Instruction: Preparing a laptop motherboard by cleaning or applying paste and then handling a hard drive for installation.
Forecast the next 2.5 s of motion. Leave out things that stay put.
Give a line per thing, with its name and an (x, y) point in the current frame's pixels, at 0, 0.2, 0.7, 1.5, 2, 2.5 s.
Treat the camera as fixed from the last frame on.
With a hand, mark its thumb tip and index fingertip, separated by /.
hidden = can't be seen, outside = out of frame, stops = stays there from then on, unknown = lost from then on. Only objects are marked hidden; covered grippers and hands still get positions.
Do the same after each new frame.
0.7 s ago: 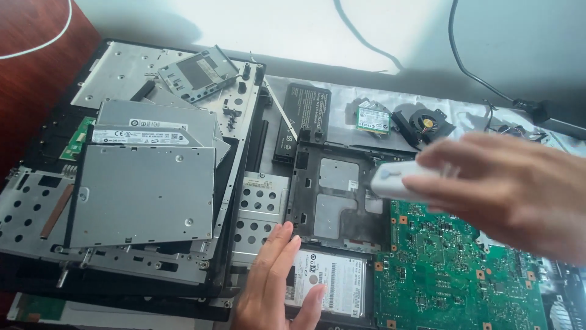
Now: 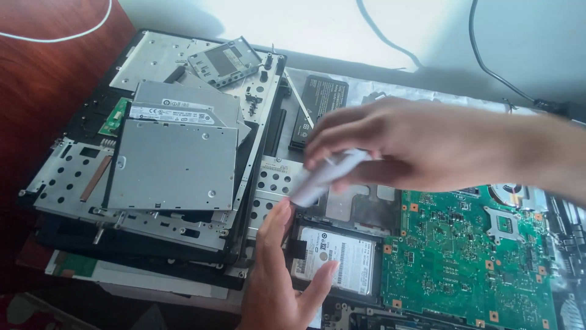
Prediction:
white cylindrical cleaning brush: (328, 176) (343, 193) (316, 176) outside outside outside
left hand: (334, 263)/(288, 209) (332, 262)/(286, 208) (333, 261)/(283, 209) (324, 258)/(284, 207) unknown
right hand: (346, 189)/(312, 179) (363, 209)/(326, 197) (328, 186)/(297, 173) outside outside outside

